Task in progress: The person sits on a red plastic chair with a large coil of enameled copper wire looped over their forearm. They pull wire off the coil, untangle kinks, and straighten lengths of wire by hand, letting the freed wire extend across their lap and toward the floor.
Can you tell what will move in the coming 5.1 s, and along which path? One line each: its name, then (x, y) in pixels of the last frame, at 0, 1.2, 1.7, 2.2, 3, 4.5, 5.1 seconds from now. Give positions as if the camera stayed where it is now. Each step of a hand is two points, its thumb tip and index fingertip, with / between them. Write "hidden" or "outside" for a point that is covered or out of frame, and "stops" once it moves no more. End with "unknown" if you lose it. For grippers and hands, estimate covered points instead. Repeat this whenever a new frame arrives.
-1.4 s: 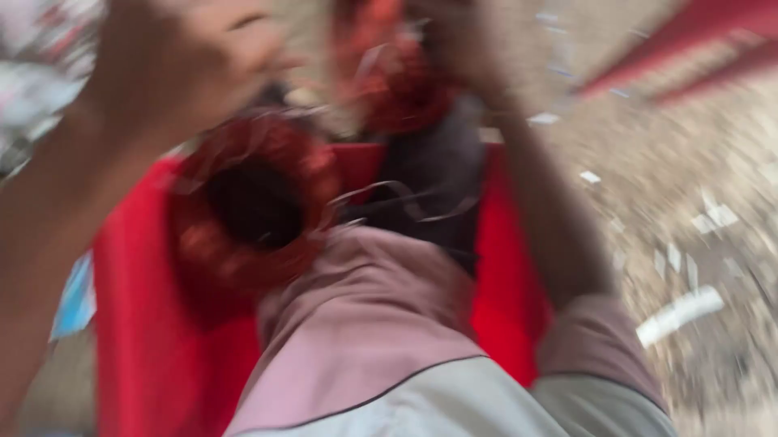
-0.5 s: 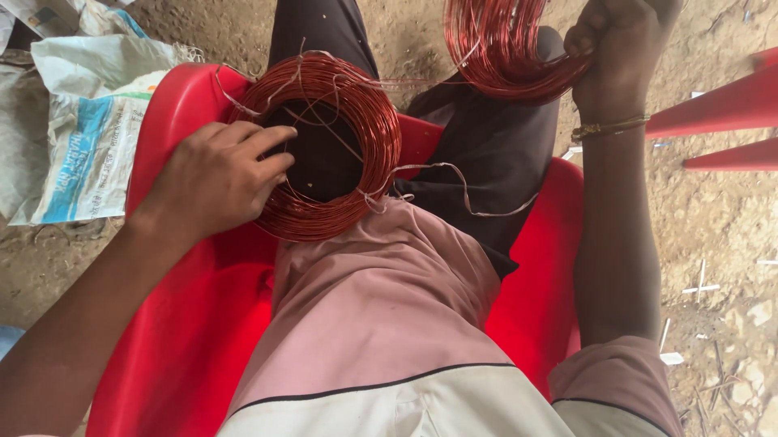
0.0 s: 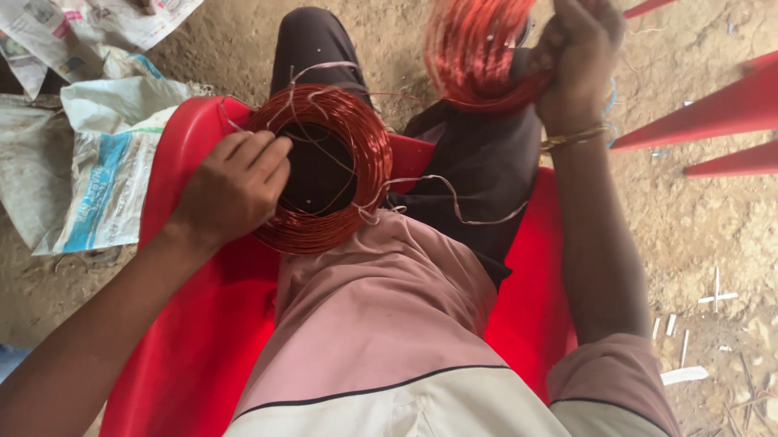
large loose copper wire coil: (484, 51) (444, 90) (403, 84) (396, 55) (383, 14) (212, 1) (208, 16)
copper wire coil tied with white string: (314, 168) (292, 284) (217, 283) stops
left hand: (273, 179)/(278, 162) (304, 340)/(269, 321) (302, 222)/(249, 213) (435, 14)/(478, 49) outside outside outside
right hand: outside/(573, 18) (504, 35)/(510, 50) (422, 44)/(426, 53) (397, 86)/(409, 75) outside (473, 52)/(462, 55) (486, 40)/(470, 59)

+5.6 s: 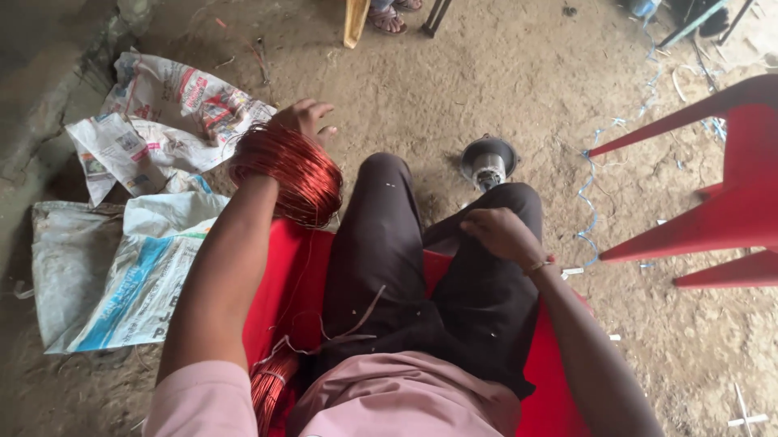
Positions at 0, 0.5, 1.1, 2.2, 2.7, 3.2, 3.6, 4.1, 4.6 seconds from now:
left hand: (335, 131)/(329, 106) (330, 121)/(324, 106) (330, 115)/(322, 110) (349, 117)/(320, 57) (346, 115)/(315, 57) (353, 117)/(315, 51) (338, 108)/(309, 49) (343, 109)/(317, 53) (353, 111)/(320, 50)
right hand: (462, 226)/(468, 225) (457, 244)/(459, 236) (435, 258)/(433, 250) (434, 267)/(435, 260) (431, 269)/(434, 260) (429, 263)/(433, 258) (427, 265)/(433, 257) (431, 264)/(435, 258) (421, 215)/(421, 200)

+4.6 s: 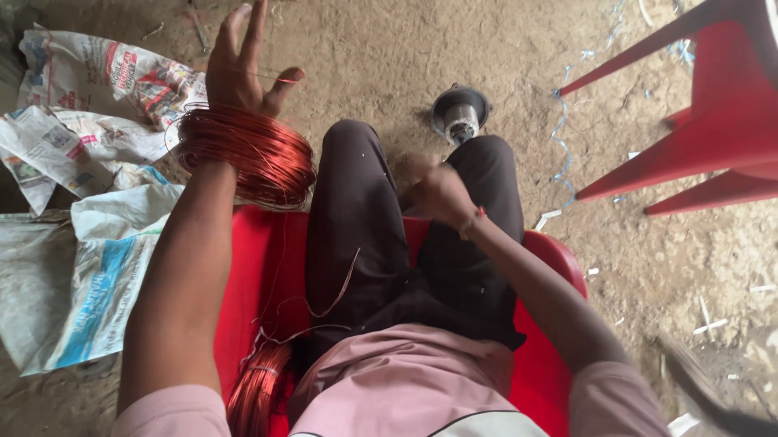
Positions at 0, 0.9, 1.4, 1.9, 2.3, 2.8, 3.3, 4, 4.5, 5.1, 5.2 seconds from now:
large loose copper wire coil: (247, 153) (255, 186) (253, 177) (227, 174) (232, 174) (235, 177) (235, 176) (236, 179) (239, 174) stops
left hand: (308, 72)/(258, 1) (286, 79)/(220, 44) (217, 55)/(220, 57) (225, 62)/(280, 59) (256, 66)/(289, 71) (271, 69)/(295, 80) (242, 55)/(279, 101) (228, 60)/(258, 114) (252, 64)/(285, 73) (262, 60)/(291, 68) (267, 65)/(291, 68)
right hand: (398, 181)/(396, 165) (288, 131)/(289, 104) (301, 135)/(293, 111) (303, 119)/(312, 76) (305, 136)/(314, 79) (314, 128)/(312, 95) (325, 124)/(321, 96) (310, 126)/(325, 96) (312, 130)/(315, 105) stops

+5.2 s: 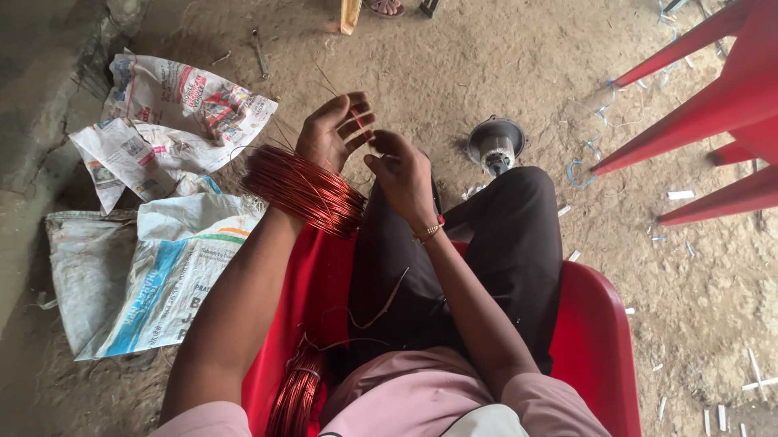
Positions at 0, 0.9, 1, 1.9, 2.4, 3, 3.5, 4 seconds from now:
left hand: (340, 97)/(359, 100) (351, 104)/(369, 112) (354, 98)/(377, 113) (339, 88)/(376, 116) (318, 90)/(365, 110) (320, 106)/(344, 130) (342, 116)/(356, 118) (332, 103)/(359, 125)
right hand: (368, 158)/(377, 133) (386, 152)/(385, 143) (402, 142)/(404, 134) (385, 143)/(383, 122) (370, 164)/(376, 133) (385, 156)/(384, 136) (360, 170)/(369, 145) (360, 168)/(359, 145)

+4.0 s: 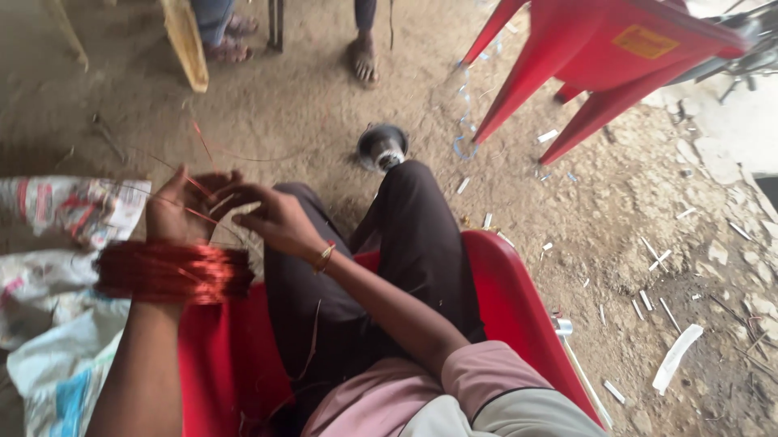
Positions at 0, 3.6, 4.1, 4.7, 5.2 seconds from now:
right hand: (237, 219)/(225, 196) (502, 319)/(521, 277) (500, 319)/(519, 278) (502, 315)/(520, 277) (506, 312)/(519, 276)

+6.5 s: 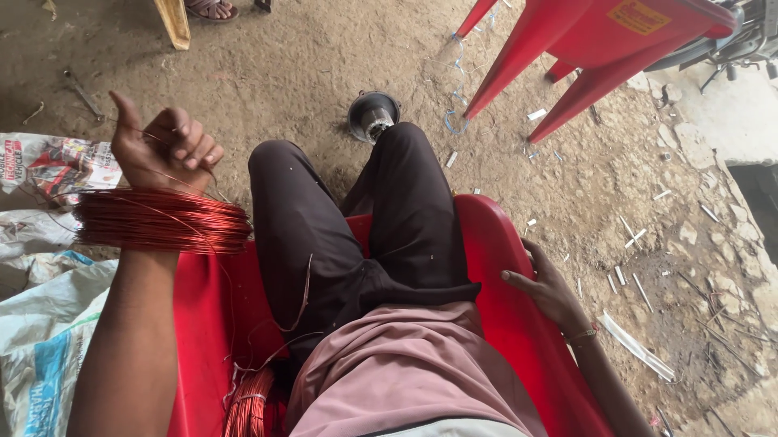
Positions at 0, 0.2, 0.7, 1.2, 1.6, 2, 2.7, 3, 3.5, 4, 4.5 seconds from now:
left hand: (106, 93)/(178, 137) (100, 99)/(184, 120) (94, 94)/(171, 73) (112, 94)/(170, 141) (102, 94)/(174, 118) (110, 98)/(169, 87) (122, 85)/(170, 134) (106, 91)/(184, 83) (117, 89)/(182, 108) (110, 87)/(169, 135) (130, 89)/(186, 105)

